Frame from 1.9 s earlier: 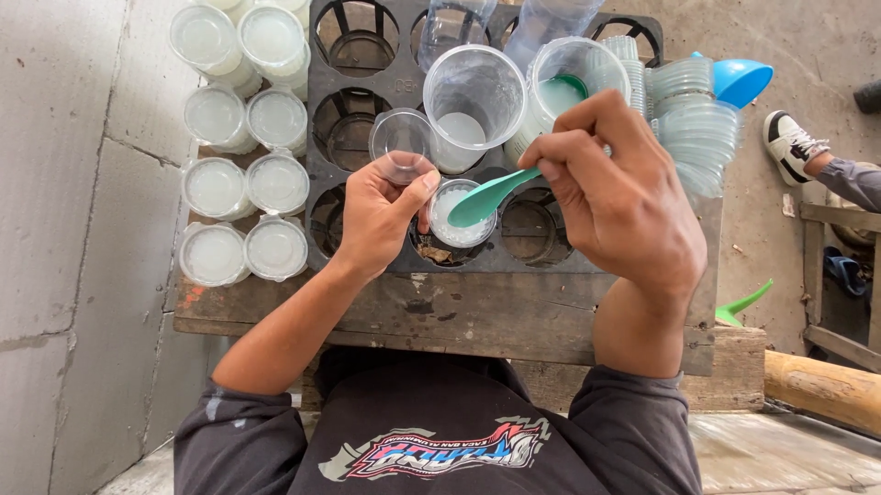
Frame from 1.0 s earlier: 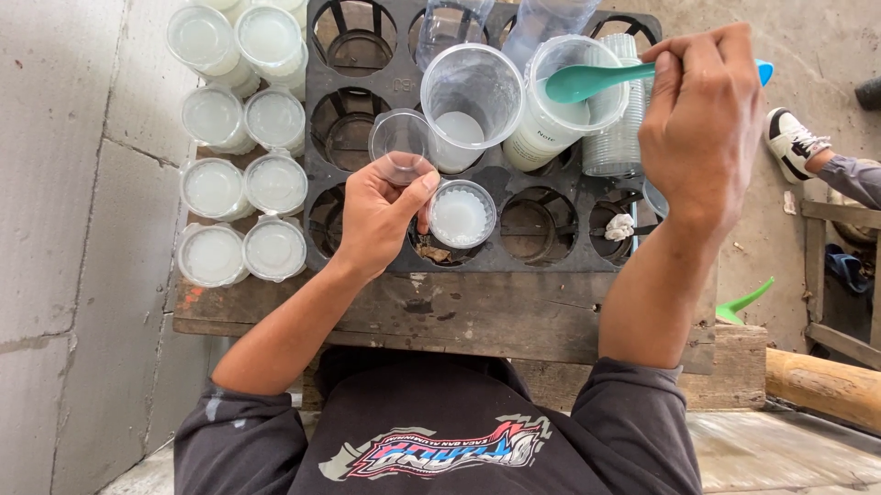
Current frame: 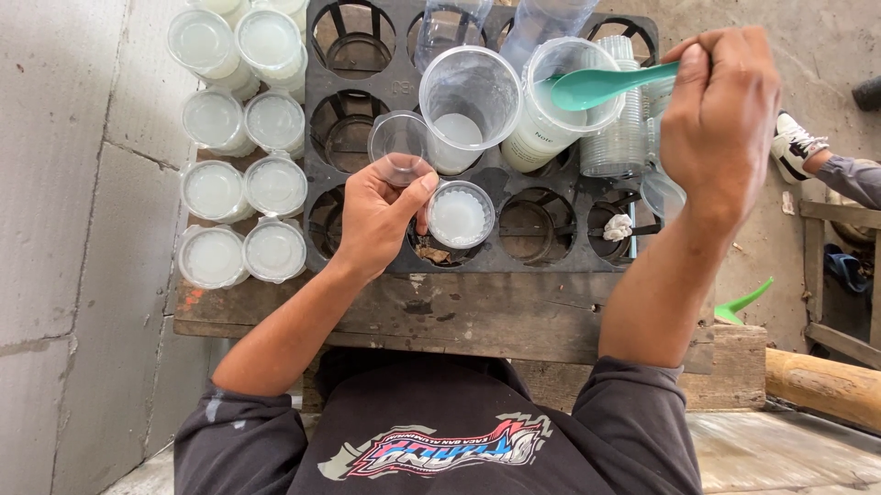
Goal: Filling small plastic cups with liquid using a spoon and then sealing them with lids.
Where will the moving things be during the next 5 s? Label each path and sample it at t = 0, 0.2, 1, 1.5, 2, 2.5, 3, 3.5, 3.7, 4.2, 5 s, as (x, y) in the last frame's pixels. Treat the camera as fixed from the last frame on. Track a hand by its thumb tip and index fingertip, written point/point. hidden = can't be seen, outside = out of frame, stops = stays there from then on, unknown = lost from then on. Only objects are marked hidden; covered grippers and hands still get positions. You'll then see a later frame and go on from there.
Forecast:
teal plastic spoon: (617, 81) (627, 78) (498, 184) (615, 86) (611, 82) (590, 95) (615, 98) (593, 123) (556, 145) (503, 182) (612, 79)
right hand: (701, 52)/(676, 61) (719, 47)/(686, 58) (544, 134)/(530, 140) (691, 50)/(668, 58) (680, 60)/(662, 57) (629, 76)/(620, 75) (689, 61)/(669, 76) (672, 76)/(648, 91) (631, 92)/(610, 109) (562, 135)/(546, 139) (682, 55)/(663, 58)

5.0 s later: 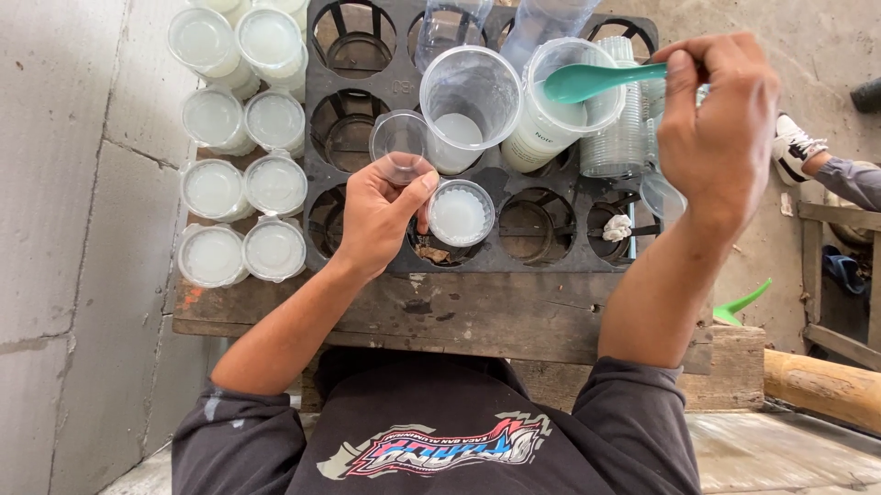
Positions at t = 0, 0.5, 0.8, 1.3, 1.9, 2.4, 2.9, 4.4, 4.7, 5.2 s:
teal plastic spoon: (611, 78) (592, 97) (596, 103) (623, 88) (551, 143) (500, 182) (600, 80) (593, 99) (611, 88) (583, 119)
right hand: (681, 55)/(662, 58) (635, 71)/(622, 77) (643, 69)/(627, 82) (700, 51)/(676, 68) (620, 92)/(601, 108) (552, 139)/(537, 137) (683, 48)/(659, 55) (648, 60)/(633, 78) (685, 49)/(661, 66) (661, 69)/(640, 90)

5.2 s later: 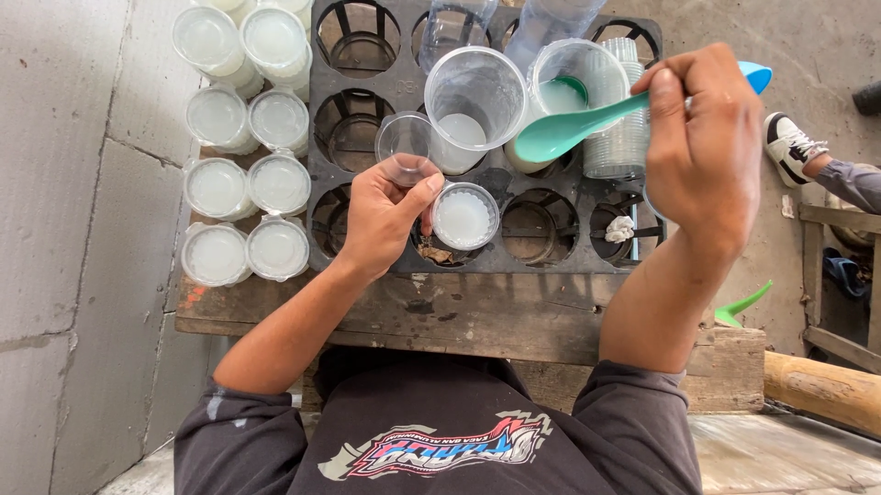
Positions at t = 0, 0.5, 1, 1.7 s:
teal plastic spoon: (588, 121) (512, 179) (508, 169) (518, 183)
right hand: (667, 72)/(645, 92) (561, 126)/(555, 135) (559, 137)/(546, 132) (554, 195)/(560, 190)

